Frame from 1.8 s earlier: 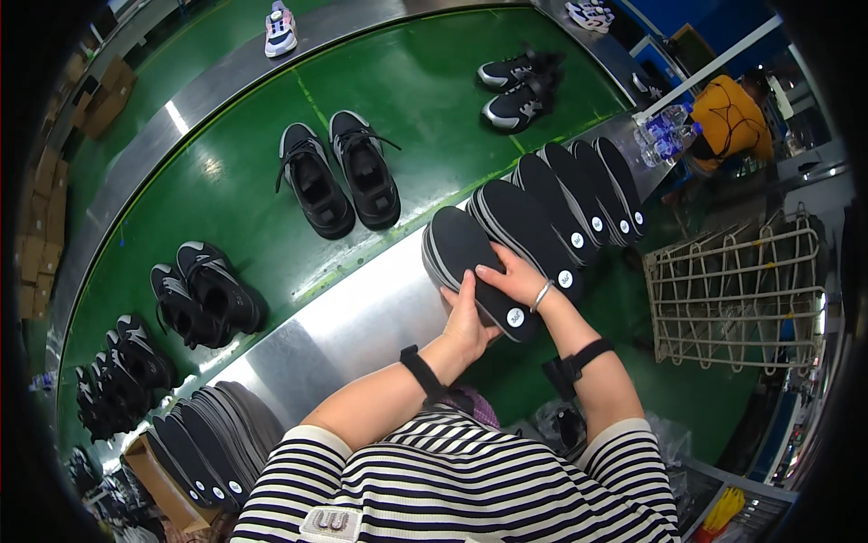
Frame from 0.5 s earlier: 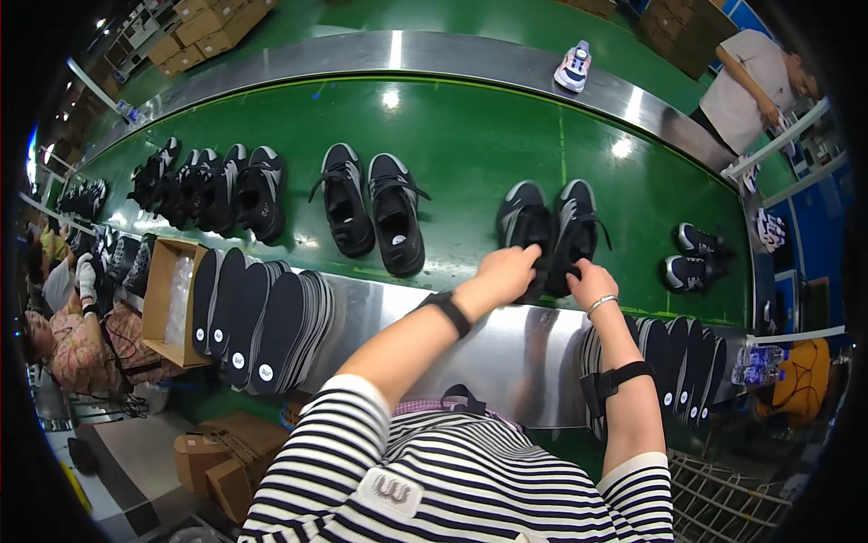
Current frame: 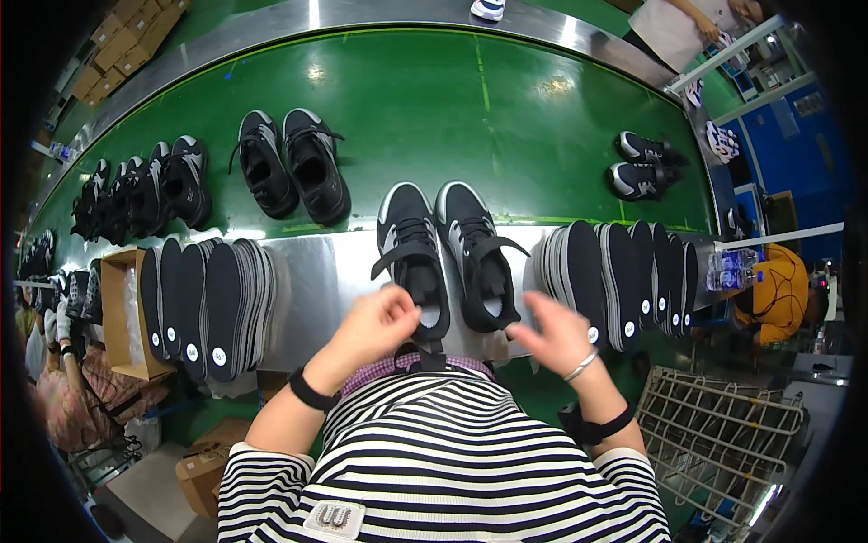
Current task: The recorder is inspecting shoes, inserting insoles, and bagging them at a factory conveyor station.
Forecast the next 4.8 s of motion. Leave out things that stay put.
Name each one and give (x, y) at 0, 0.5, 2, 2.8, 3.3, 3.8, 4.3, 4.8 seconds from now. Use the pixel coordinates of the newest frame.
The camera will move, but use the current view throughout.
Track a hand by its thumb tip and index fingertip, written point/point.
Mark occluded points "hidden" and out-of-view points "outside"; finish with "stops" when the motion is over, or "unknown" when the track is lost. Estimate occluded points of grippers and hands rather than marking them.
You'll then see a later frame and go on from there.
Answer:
black and grey left sneaker: (412, 255) (419, 261) (431, 269) (435, 273) (434, 279) (439, 270) (386, 259) (389, 277)
black insole with round sticker: (585, 276) (590, 269) (446, 283) (453, 292) (446, 297) (452, 295) hidden hidden
left hand: (418, 322)/(410, 312) (446, 273)/(442, 256) (439, 230)/(436, 245) (442, 248)/(441, 248) (426, 243)/(437, 244) (434, 241)/(440, 238) (456, 310)/(452, 296) (122, 311)/(97, 327)
right hand: (516, 328)/(529, 299) (575, 295)/(599, 279) (451, 302)/(450, 297) (463, 340)/(463, 304) (449, 266)/(436, 250) (465, 288)/(465, 285) (469, 291)/(474, 291) (432, 361)/(424, 325)

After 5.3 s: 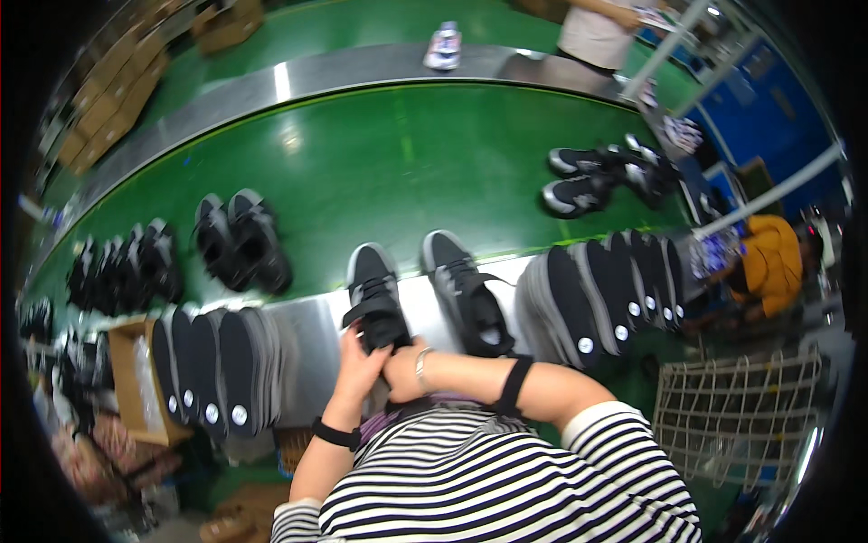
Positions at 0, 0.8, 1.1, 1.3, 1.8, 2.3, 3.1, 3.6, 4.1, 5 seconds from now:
black and grey left sneaker: (377, 305) (351, 295) (351, 295) (351, 295) (351, 295) (351, 295) (351, 295) (351, 295) (351, 295) (408, 306)
black and grey right sneaker: (465, 292) (478, 296) (477, 293) (477, 295) (480, 304) (476, 298) (476, 299) (476, 299) (487, 295) (477, 288)
black insole with round sticker: hidden (353, 317) (353, 317) (353, 317) (353, 317) (353, 317) (353, 317) (353, 317) (380, 326) (434, 342)
black insole with round sticker: (606, 292) (601, 282) (610, 289) (608, 276) (506, 319) (503, 311) (491, 311) (496, 314) hidden hidden
left hand: (386, 345)/(364, 323) (481, 328)/(470, 267) (484, 307)/(480, 285) (487, 292)/(478, 278) (481, 280)/(477, 265) (481, 279)/(479, 268) (485, 279)/(476, 266) (484, 279)/(476, 266) (369, 300)/(363, 292) (422, 317)/(414, 304)
right hand: (395, 397)/(394, 369) (592, 300)/(607, 288) (606, 303)/(624, 293) (613, 287)/(621, 285) (494, 321)/(500, 322) (523, 336)/(524, 331) (512, 325)/(511, 323) (514, 353)/(504, 322) (520, 349)/(527, 335) (481, 376)/(466, 363)

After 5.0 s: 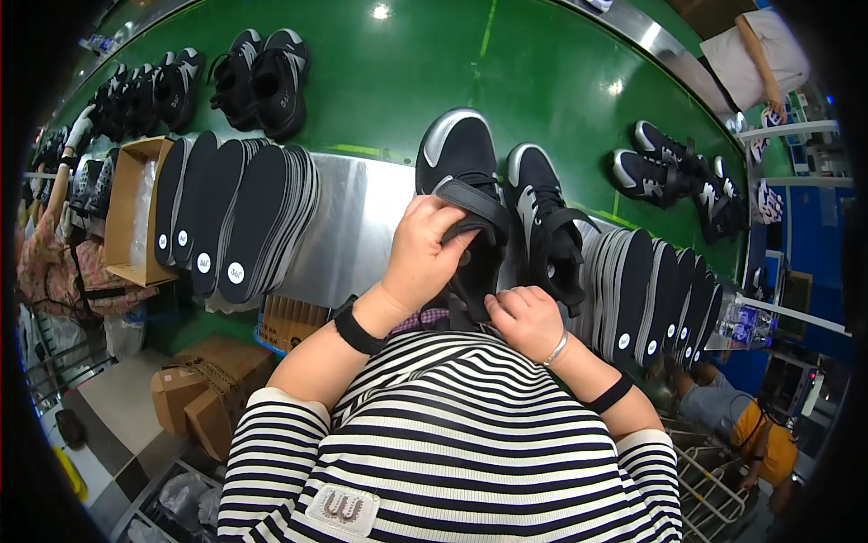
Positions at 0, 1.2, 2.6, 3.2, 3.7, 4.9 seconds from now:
black and grey left sneaker: (464, 210) (452, 221) (502, 219) (481, 79) stops
black and grey right sneaker: (547, 228) (547, 228) (535, 211) (521, 92) stops
black and grey left sneaker: (651, 178) (651, 178) (651, 178) (651, 178) (631, 173) (523, 224)
black and grey right sneaker: (665, 145) (665, 145) (665, 145) (665, 145) (644, 146) (556, 230)
black insole with round sticker: (475, 265) (460, 248) (495, 254) (469, 115) (469, 115) hidden
left hand: (470, 230)/(468, 211) (455, 197)/(451, 187) (499, 222)/(493, 207) (439, 258)/(415, 213) (448, 271)/(420, 213) (458, 204)/(458, 203)
right hand: (499, 319)/(491, 300) (483, 309)/(482, 297) (506, 275)/(525, 276) (614, 141)/(614, 138) (654, 198)/(654, 184) (522, 290)/(541, 281)

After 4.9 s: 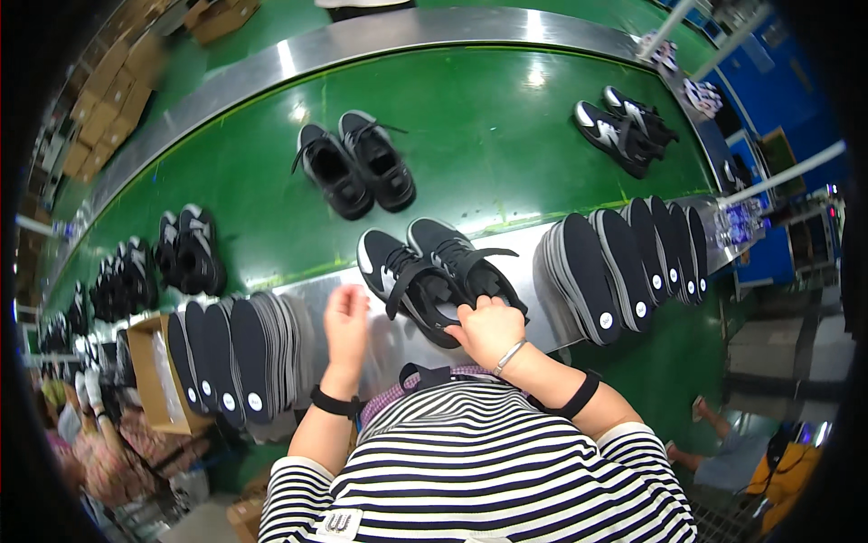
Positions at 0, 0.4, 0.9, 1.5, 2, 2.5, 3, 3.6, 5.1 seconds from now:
black and grey left sneaker: (411, 285) (407, 293) (418, 299) (432, 302) (436, 301) (445, 304) (444, 302) (427, 292) (427, 292)
black and grey right sneaker: (465, 267) (477, 271) (477, 271) (477, 271) (477, 271) (477, 271) (477, 271) (475, 268) (492, 283)
black insole with round sticker: (590, 276) (588, 269) (594, 260) (461, 317) (463, 317) (598, 271) stops
black insole with round sticker: (646, 248) (646, 248) (646, 248) (646, 248) (646, 248) (646, 248) (662, 240) (662, 226) (512, 293)
left hand: (362, 291)/(364, 290) (439, 315)/(403, 292) (416, 272)/(409, 268) (430, 275)/(433, 283) (431, 275)/(429, 276) (425, 280)/(427, 277) (424, 288)/(422, 284) (507, 293)/(499, 244) (494, 254)/(489, 253)
right hand: (454, 336)/(470, 319) (584, 278)/(598, 264) (589, 287)/(608, 272) (507, 349)/(511, 341) (497, 340)/(499, 332) (589, 299)/(602, 290) (658, 252)/(667, 243) (666, 234)/(665, 236) (517, 309)/(516, 309)

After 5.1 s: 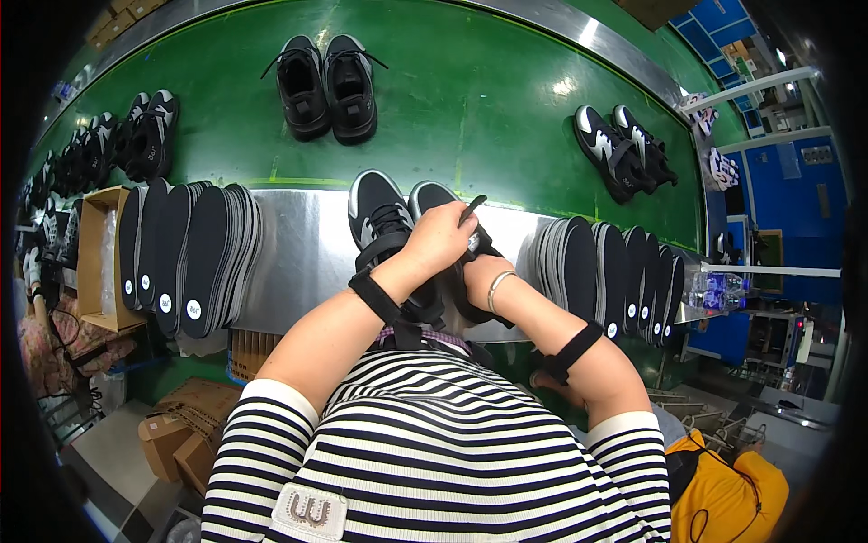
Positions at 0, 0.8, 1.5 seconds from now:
right hand: (476, 287)/(473, 287) (482, 322)/(483, 293) (517, 261)/(508, 269)

